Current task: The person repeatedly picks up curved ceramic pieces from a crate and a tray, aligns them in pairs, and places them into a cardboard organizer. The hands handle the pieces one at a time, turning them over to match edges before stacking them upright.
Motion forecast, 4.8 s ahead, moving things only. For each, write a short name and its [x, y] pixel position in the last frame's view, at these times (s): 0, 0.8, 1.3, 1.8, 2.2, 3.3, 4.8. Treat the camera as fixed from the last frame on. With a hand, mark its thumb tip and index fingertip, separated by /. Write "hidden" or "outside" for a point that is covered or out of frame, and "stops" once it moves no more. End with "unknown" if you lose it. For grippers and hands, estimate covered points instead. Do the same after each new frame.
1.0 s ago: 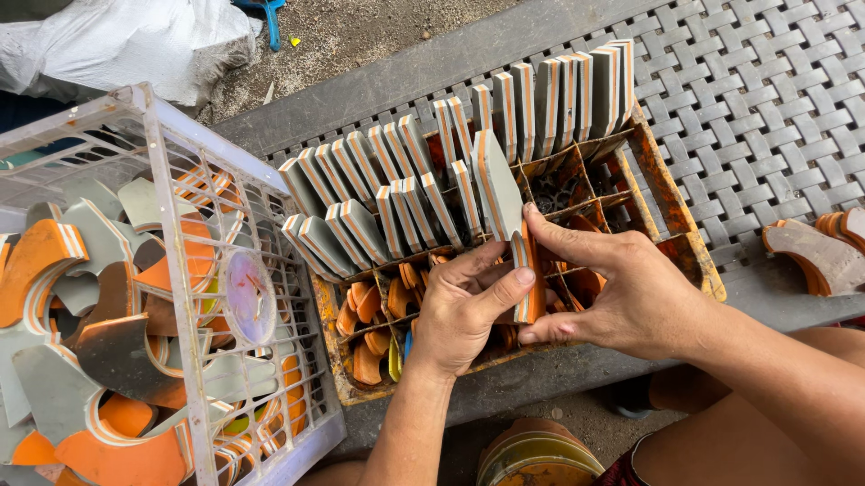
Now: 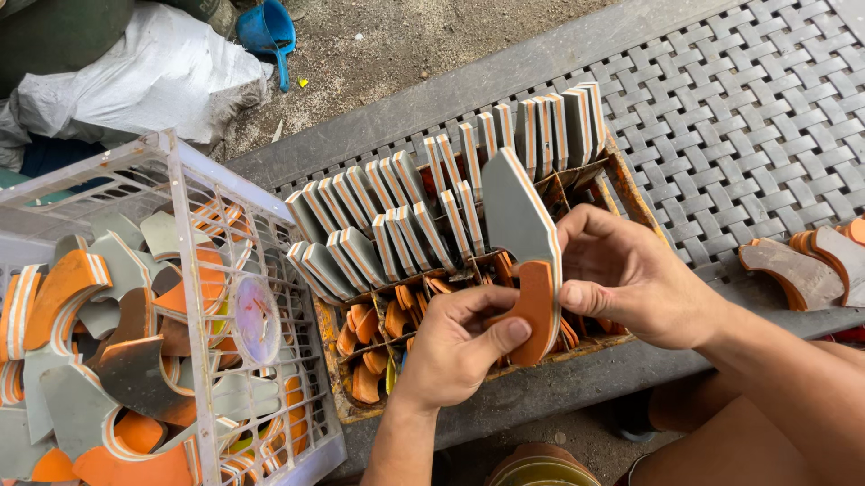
gray and orange curved layered piece: [527, 257] [537, 259] [505, 240] [535, 244] [543, 253] [514, 260] [540, 255]
left hand: [530, 323]/[540, 304] [569, 367]/[540, 334] [539, 321]/[500, 271] [545, 317]/[535, 305] [569, 334]/[540, 311] [535, 303]/[549, 292] [553, 334]/[558, 325]
right hand: [564, 295]/[555, 261] [564, 297]/[534, 261] [539, 300]/[536, 262] [560, 279]/[543, 253] [564, 283]/[535, 260] [533, 320]/[506, 250] [561, 279]/[562, 264]

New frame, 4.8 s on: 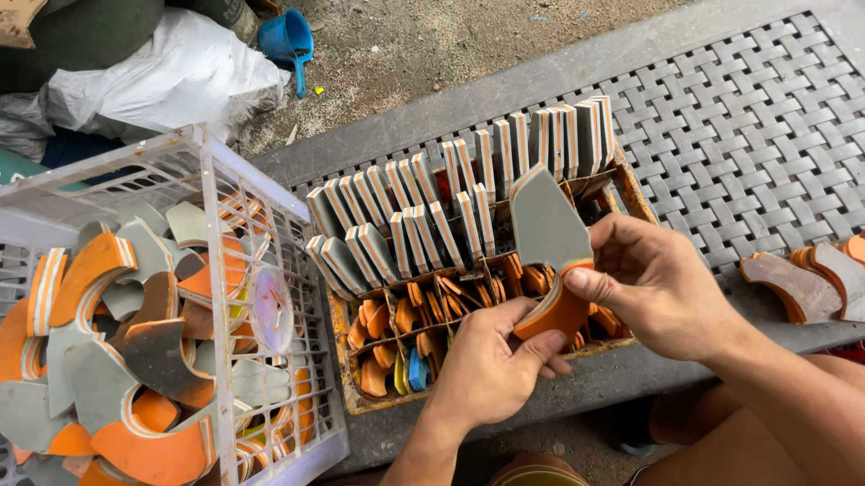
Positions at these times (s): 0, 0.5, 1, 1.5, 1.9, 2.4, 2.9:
gray and orange curved layered piece: [554, 254] [558, 232] [459, 215] [482, 216] [486, 224] stops
left hand: [564, 331]/[568, 323] [578, 324]/[530, 260] [488, 284]/[489, 241] [510, 293]/[506, 252] [512, 293]/[508, 254] stops
right hand: [575, 277]/[575, 263] [562, 267]/[569, 255] [597, 266]/[589, 249] [581, 264]/[602, 277] [606, 255]/[598, 252] [590, 261]/[596, 264] [586, 248]/[612, 214]

